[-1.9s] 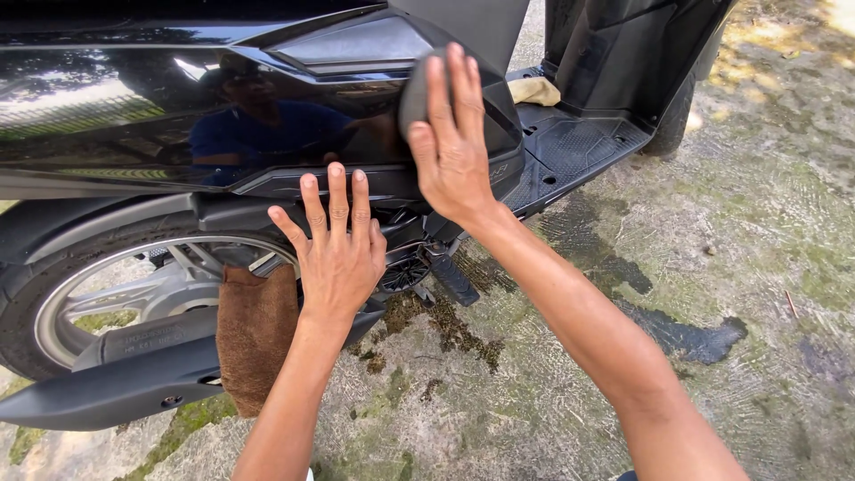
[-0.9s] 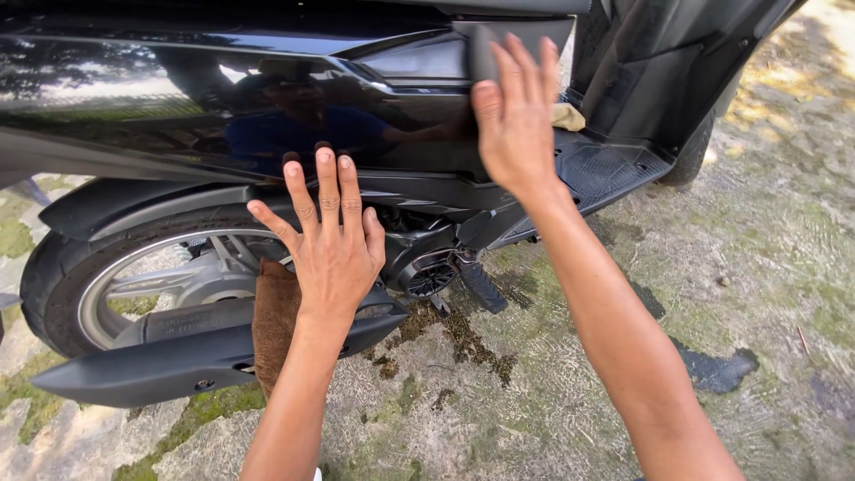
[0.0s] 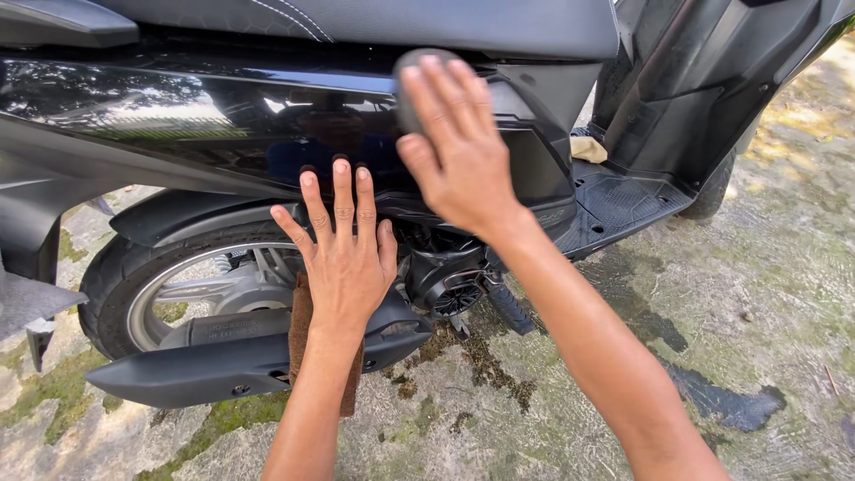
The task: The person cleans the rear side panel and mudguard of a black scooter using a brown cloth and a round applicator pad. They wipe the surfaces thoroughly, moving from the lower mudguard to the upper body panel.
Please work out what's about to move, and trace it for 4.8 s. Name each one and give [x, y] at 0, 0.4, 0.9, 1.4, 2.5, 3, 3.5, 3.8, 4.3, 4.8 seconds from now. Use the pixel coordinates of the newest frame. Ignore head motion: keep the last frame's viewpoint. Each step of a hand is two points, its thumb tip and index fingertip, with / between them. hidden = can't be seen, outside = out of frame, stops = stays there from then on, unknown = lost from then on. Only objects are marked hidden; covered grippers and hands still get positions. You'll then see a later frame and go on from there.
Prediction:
round black applicator pad: [430, 96] [491, 165] [363, 145] [385, 154] [223, 82] [359, 173] [299, 112] [275, 96] outside outside
left hand: [387, 223]/[361, 171] [341, 205]/[314, 143] [310, 196]/[283, 132] [263, 194]/[215, 124] [152, 172]/[92, 87] [158, 180]/[86, 100] [334, 196]/[338, 129] [301, 151]/[295, 86] [34, 74]/outside [66, 67]/outside
right hand: [403, 136]/[411, 73] [469, 194]/[463, 173] [351, 201]/[325, 161] [361, 205]/[341, 167] [206, 140]/[176, 60] [349, 217]/[322, 177] [340, 170]/[320, 110] [344, 138]/[347, 69] [345, 131]/[347, 65] [351, 132]/[353, 66]

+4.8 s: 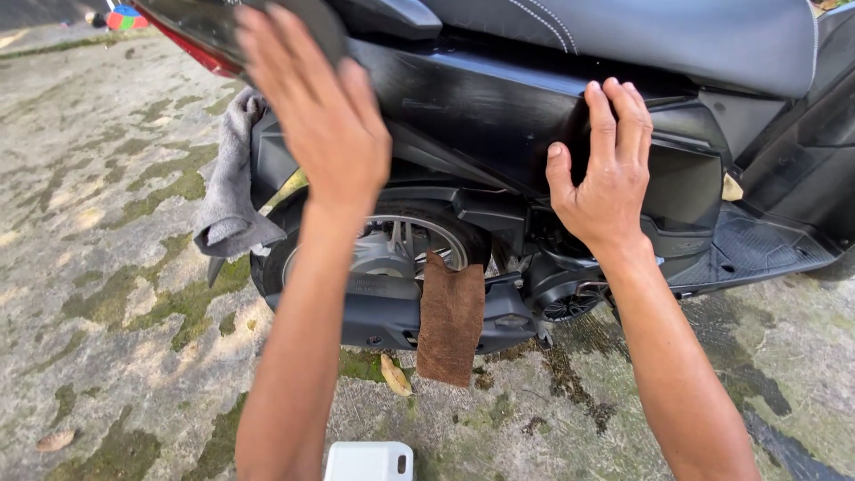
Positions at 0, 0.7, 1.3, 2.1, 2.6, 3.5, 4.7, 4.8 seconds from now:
round black applicator pad: [301, 33] [229, 62] [395, 132] [431, 149] [541, 193] [557, 209] [389, 376] [379, 398]
brown microfiber cloth: [450, 321] [450, 321] [450, 321] [450, 321] [450, 321] [450, 321] [423, 317] [423, 318]
left hand: [352, 55]/[282, 19] [259, 70]/[188, 61] [448, 150]/[398, 128] [487, 180]/[446, 135] [550, 227]/[567, 195] [562, 236]/[578, 216] [371, 404]/[381, 394] [364, 420]/[368, 413]
right hand: [558, 144]/[589, 87] [552, 148]/[588, 95] [575, 171]/[603, 116] [587, 180]/[611, 127] [619, 176]/[646, 128] [604, 193]/[614, 155] [432, 343]/[428, 327] [432, 357]/[427, 325]

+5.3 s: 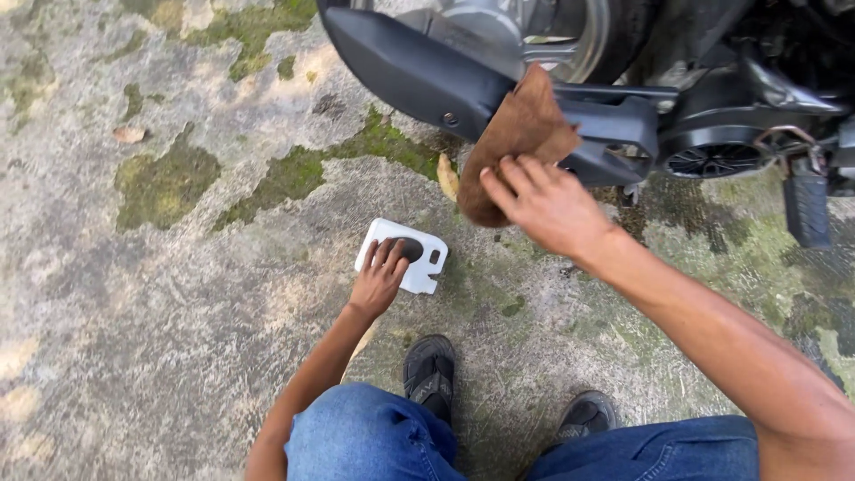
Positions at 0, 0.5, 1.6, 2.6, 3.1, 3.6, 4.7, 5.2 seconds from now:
brown microfiber cloth: [518, 142] [451, 250] [776, 133] outside outside outside outside outside
left hand: [398, 262]/[401, 262] [448, 273]/[437, 233] [682, 79]/[676, 59] outside outside outside outside outside
right hand: [513, 185]/[489, 168] [461, 236]/[448, 207] [771, 142]/[776, 98] outside outside outside outside outside

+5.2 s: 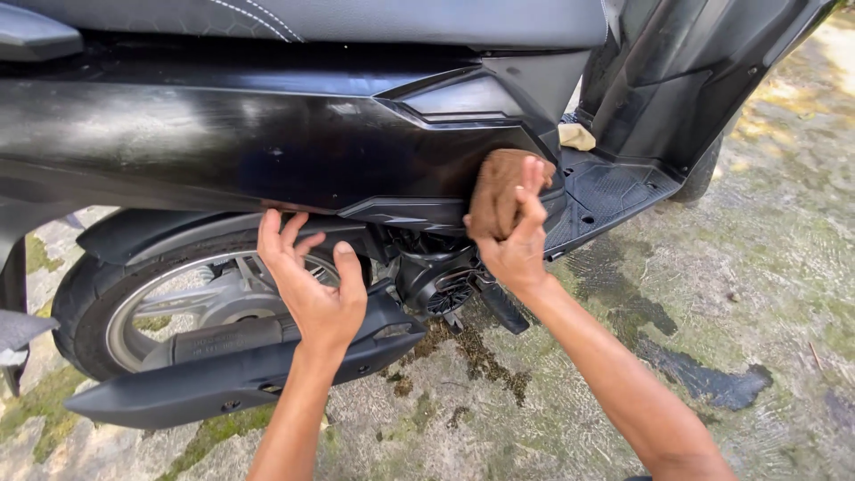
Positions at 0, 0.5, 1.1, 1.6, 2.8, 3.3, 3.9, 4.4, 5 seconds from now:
brown microfiber cloth: [505, 191] [509, 176] [402, 162] [567, 181] [442, 214] [498, 236] [535, 234] [463, 231] [433, 238]
left hand: [343, 242]/[273, 211] [349, 233]/[274, 201] [331, 223]/[269, 191] [335, 232]/[275, 192] [380, 254]/[372, 219] [381, 248]/[400, 207] [382, 255]/[397, 215] [384, 253]/[399, 216] [376, 256]/[388, 218]
right hand: [461, 211]/[525, 176] [476, 195]/[508, 156] [350, 205]/[385, 139] [549, 175]/[580, 152] [425, 250]/[415, 217] [502, 264]/[489, 224] [529, 246]/[542, 211] [468, 254]/[441, 230] [439, 251]/[403, 233]

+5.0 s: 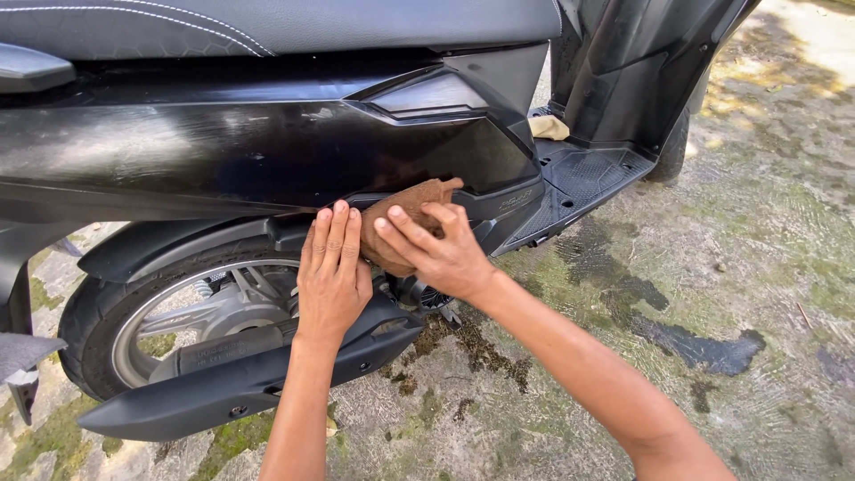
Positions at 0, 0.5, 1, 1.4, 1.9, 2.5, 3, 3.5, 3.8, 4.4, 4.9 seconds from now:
brown microfiber cloth: [405, 224] [514, 205] [479, 218] [499, 227] [491, 232] [478, 247] [494, 254] [513, 230] [499, 233] [500, 248] [497, 248]
left hand: [353, 246]/[358, 207] [358, 247]/[363, 211] [362, 247]/[366, 211] [394, 249]/[412, 213] [419, 255]/[430, 216] [437, 265]/[437, 222] [443, 262]/[443, 222] [449, 260]/[444, 221] stops
right hand: [413, 236]/[375, 222] [507, 217]/[518, 185] [488, 236]/[463, 220] [520, 250]/[485, 231] [508, 246]/[487, 226] [488, 270]/[460, 254] [504, 273]/[482, 255] [508, 254]/[495, 245] [495, 251]/[485, 227] [495, 269]/[486, 256] [490, 269]/[483, 259]

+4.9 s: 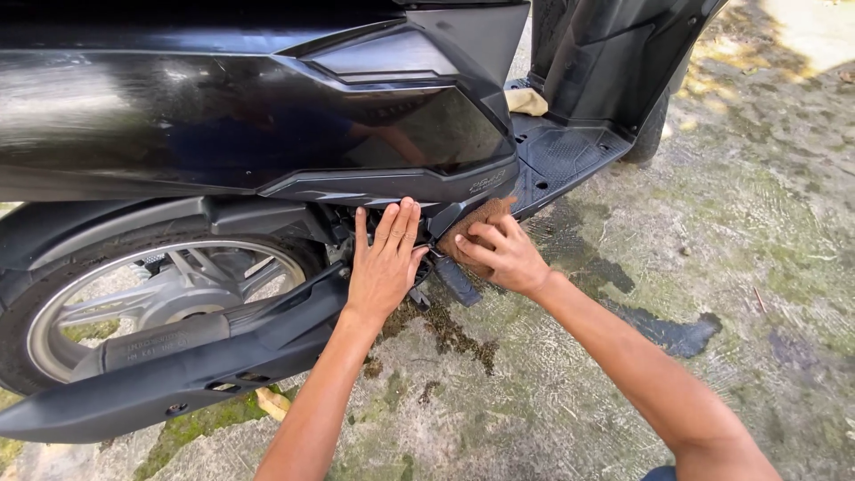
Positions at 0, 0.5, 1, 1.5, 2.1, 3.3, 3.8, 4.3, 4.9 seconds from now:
brown microfiber cloth: [474, 232] [486, 198] [519, 174] [437, 193] [448, 193] [395, 246] [399, 239] [401, 283] [414, 237]
left hand: [428, 245]/[422, 204] [426, 245]/[420, 204] [431, 245]/[425, 204] [431, 248]/[423, 205] [386, 239]/[369, 197] [360, 228]/[350, 206] [327, 231]/[327, 196] [374, 281]/[369, 241] [408, 262]/[403, 217]
right hand: [466, 254]/[459, 244] [481, 215]/[476, 184] [510, 187]/[518, 161] [426, 208]/[430, 175] [441, 201]/[442, 173] [422, 230]/[392, 216] [449, 219]/[456, 201] [468, 267]/[445, 243] [413, 260]/[422, 166]

